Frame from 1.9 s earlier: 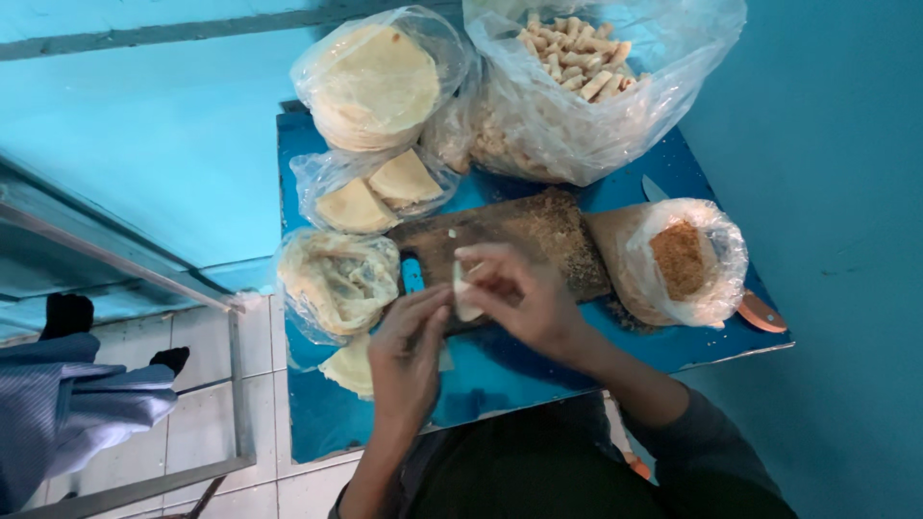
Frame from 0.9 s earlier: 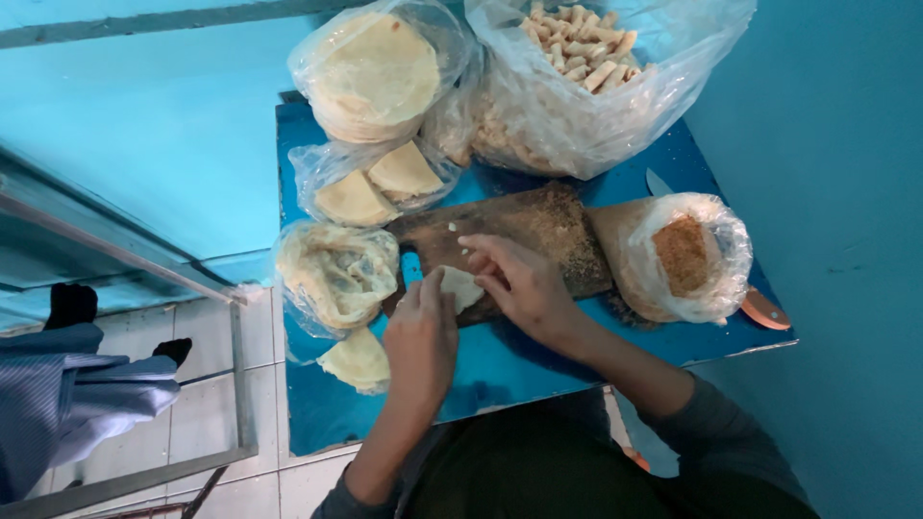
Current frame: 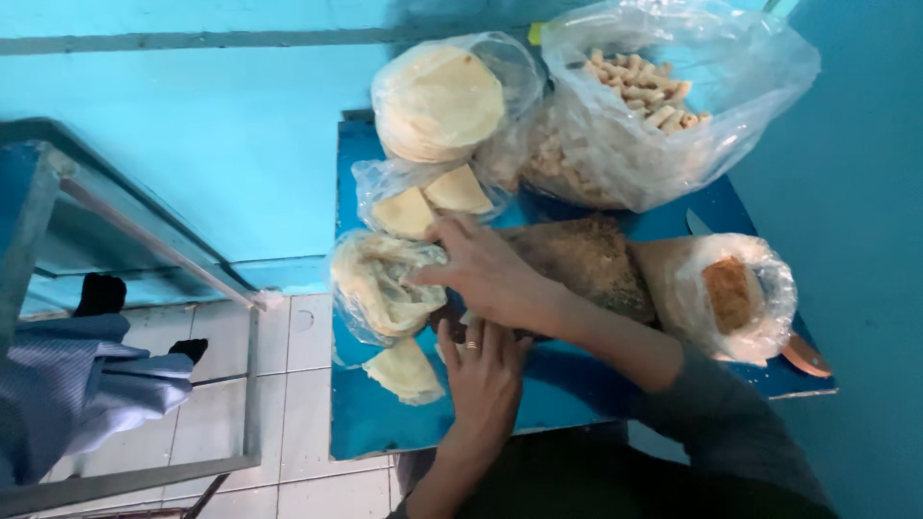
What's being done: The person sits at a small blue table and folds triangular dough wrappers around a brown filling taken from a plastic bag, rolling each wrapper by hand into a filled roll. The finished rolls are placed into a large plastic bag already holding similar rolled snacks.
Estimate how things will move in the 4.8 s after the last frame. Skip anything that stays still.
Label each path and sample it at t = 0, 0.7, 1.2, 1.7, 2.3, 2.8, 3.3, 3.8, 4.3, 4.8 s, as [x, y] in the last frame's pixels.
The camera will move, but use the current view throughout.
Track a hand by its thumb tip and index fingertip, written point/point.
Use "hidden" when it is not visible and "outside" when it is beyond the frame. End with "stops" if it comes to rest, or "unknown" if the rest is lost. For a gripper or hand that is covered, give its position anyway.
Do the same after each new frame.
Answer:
left hand: [525, 344]/[500, 319] [522, 343]/[503, 320] [525, 350]/[504, 322] [525, 352]/[504, 323] [527, 351]/[506, 322] [510, 358]/[500, 339] [446, 327]/[433, 316] [465, 321]/[449, 312] [474, 316]/[460, 303] [478, 322]/[480, 313]
right hand: [451, 287]/[416, 280] [458, 292]/[447, 311] [524, 307]/[494, 286] [436, 307]/[418, 311] [523, 303]/[495, 289] [730, 297]/[730, 276] [694, 316]/[700, 293] [676, 280]/[712, 258] [510, 319]/[506, 306] [519, 311]/[526, 281]

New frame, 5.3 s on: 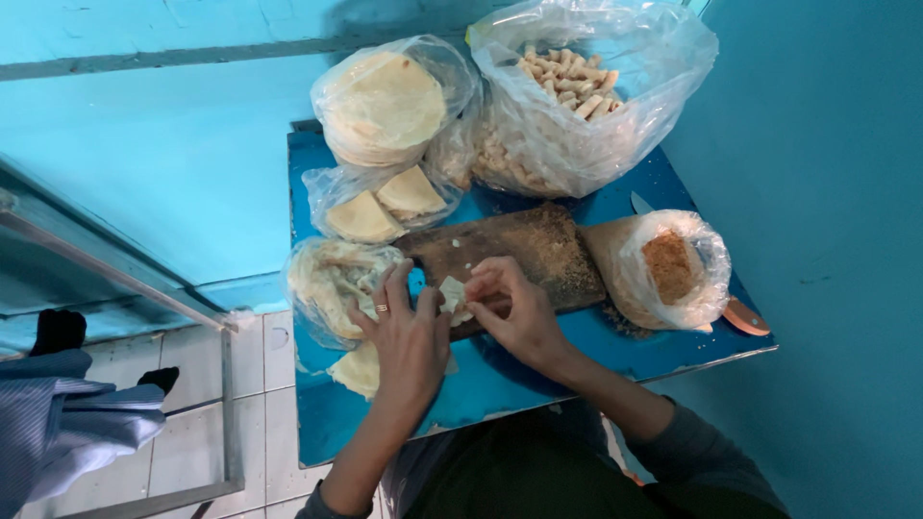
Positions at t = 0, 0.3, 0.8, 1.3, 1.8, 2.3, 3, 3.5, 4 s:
left hand: [447, 315]/[437, 305] [447, 315]/[439, 302] [442, 319]/[439, 318] [446, 304]/[437, 282] [453, 318]/[448, 309] [449, 317]/[445, 308] [451, 302]/[447, 289] [395, 311]/[388, 276] [393, 355]/[382, 326]
right hand: [475, 306]/[478, 274] [467, 307]/[470, 285] [470, 322]/[469, 304] [459, 302]/[465, 290] [470, 313]/[474, 304] [470, 321]/[472, 310] [463, 305]/[467, 290] [456, 286]/[455, 267] [462, 298]/[457, 290]

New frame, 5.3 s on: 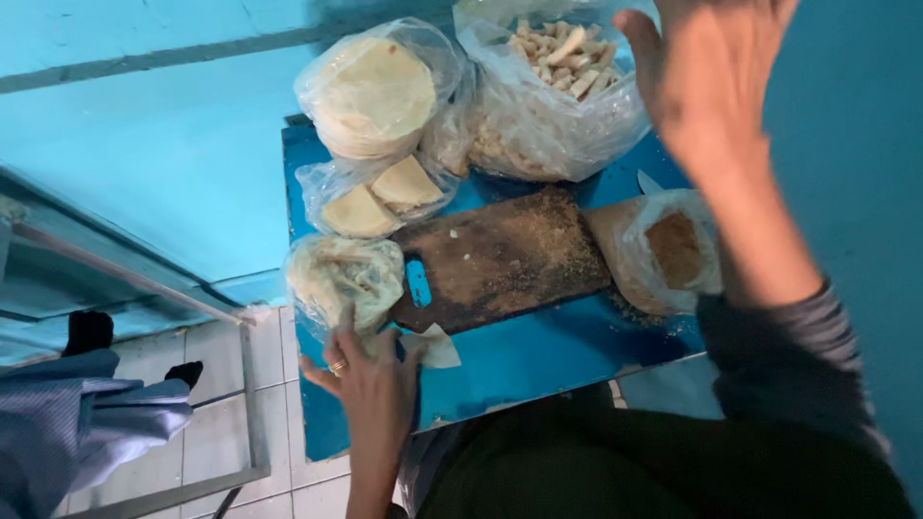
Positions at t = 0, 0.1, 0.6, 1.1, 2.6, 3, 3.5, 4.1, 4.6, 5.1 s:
triangular dough wrapper: [434, 347] [435, 348] [497, 284] [463, 300] [460, 304] [460, 304] [447, 299] [462, 300] [467, 300] [457, 297]
left hand: [418, 350]/[396, 336] [423, 345]/[407, 334] [486, 306]/[474, 302] [440, 311]/[437, 285] [430, 323]/[418, 310] [442, 323]/[432, 310] [442, 316]/[433, 309] [445, 315]/[440, 304] [450, 311]/[447, 292] [454, 311]/[446, 305]

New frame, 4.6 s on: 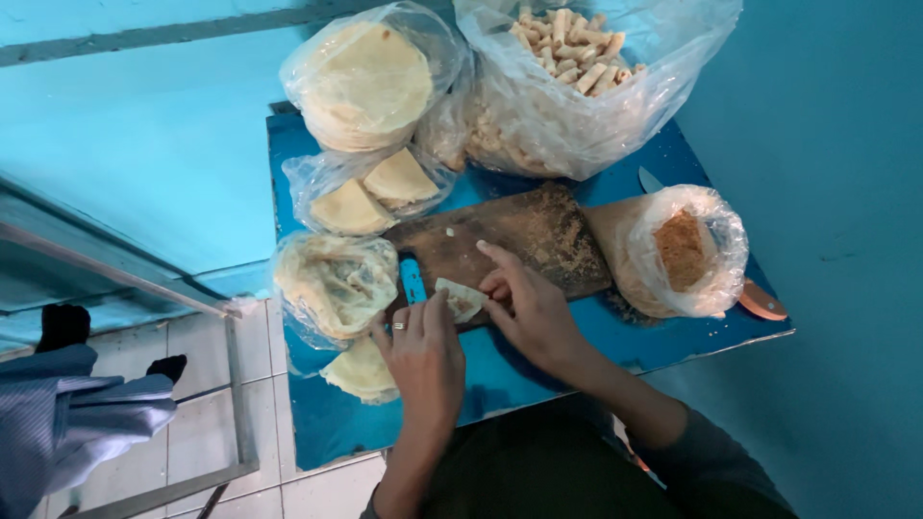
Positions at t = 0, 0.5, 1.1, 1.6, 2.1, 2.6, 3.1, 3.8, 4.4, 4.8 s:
triangular dough wrapper: [461, 300] [451, 297] [448, 297] [445, 289] [447, 292] [451, 301] [450, 300] [445, 295] [440, 291] [455, 297]
left hand: [444, 310]/[441, 291] [447, 311]/[440, 305] [442, 323]/[441, 315] [439, 294]/[423, 287] [433, 310]/[432, 302] [440, 308]/[431, 299] [448, 306]/[440, 292] [441, 297]/[417, 267] [411, 292]/[394, 262] [449, 305]/[446, 282]
right hand: [485, 304]/[484, 242] [477, 305]/[471, 255] [466, 326]/[455, 291] [451, 295]/[453, 277] [460, 308]/[466, 297] [463, 314]/[464, 302] [462, 302]/[458, 281] [460, 292]/[466, 281] [455, 290]/[451, 277] [468, 300]/[461, 294]

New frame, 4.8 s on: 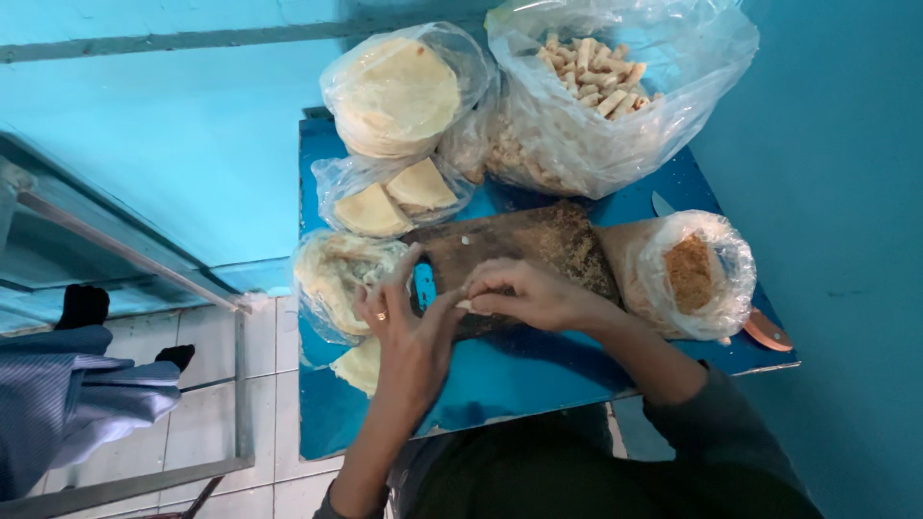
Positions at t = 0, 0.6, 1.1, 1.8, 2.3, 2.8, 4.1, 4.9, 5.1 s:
small stack of triangular dough wrappers: [359, 366] [359, 366] [383, 368] [567, 255] [546, 344] [492, 342] [447, 357] [453, 361] [452, 365]
triangular dough wrapper: hidden hidden hidden hidden hidden [472, 328] [478, 283] stops
left hand: [460, 312]/[459, 290] [462, 334]/[442, 287] [373, 369]/[353, 354] [391, 383]/[357, 346] [391, 376]/[368, 345] [464, 342]/[475, 327] [425, 361]/[424, 333] [428, 380]/[425, 348] [436, 380]/[417, 350]
right hand: [478, 309]/[472, 303] [500, 306]/[487, 282] [574, 176]/[592, 108] [562, 267]/[572, 218] [542, 337]/[543, 300] [495, 327]/[494, 274] [489, 313]/[473, 282] [543, 298]/[526, 277] [536, 309]/[525, 272]

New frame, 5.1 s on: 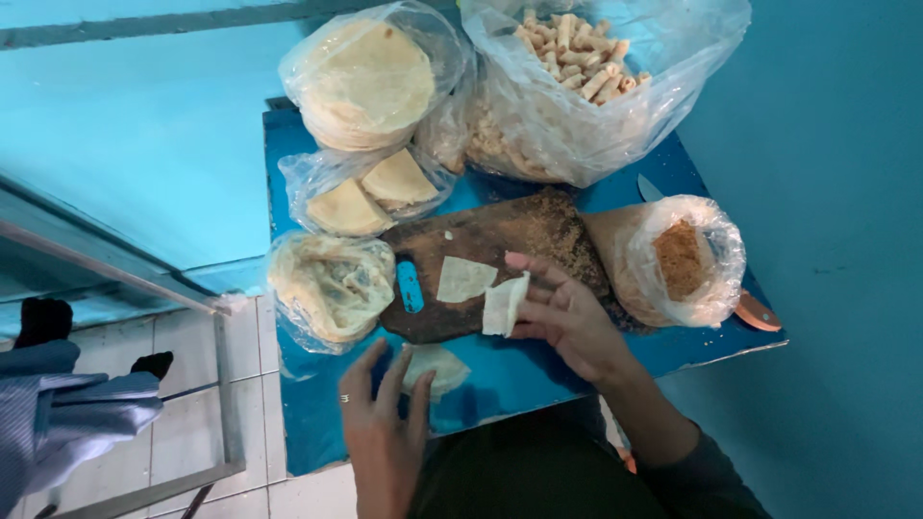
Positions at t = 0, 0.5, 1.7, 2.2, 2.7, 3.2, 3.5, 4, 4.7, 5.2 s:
triangular dough wrapper: [503, 306] [495, 321] [474, 301] [478, 295] [468, 301] [442, 339] [459, 344] [465, 341] [464, 292] [466, 290]
left hand: [424, 379]/[402, 349] [434, 354]/[413, 323] [456, 353]/[455, 325] [458, 342]/[458, 314] [444, 341]/[437, 313] [377, 338]/[440, 321] [442, 345]/[463, 334] [459, 352]/[473, 343] [452, 312]/[449, 305] [458, 328]/[455, 308]
right hand: [523, 300]/[510, 261] [507, 315]/[500, 262] [495, 286]/[496, 238] [496, 291]/[495, 251] [489, 300]/[488, 264] [484, 324]/[475, 259] [466, 315]/[451, 270] [471, 324]/[448, 283] [485, 294]/[459, 254] [495, 299]/[474, 275]

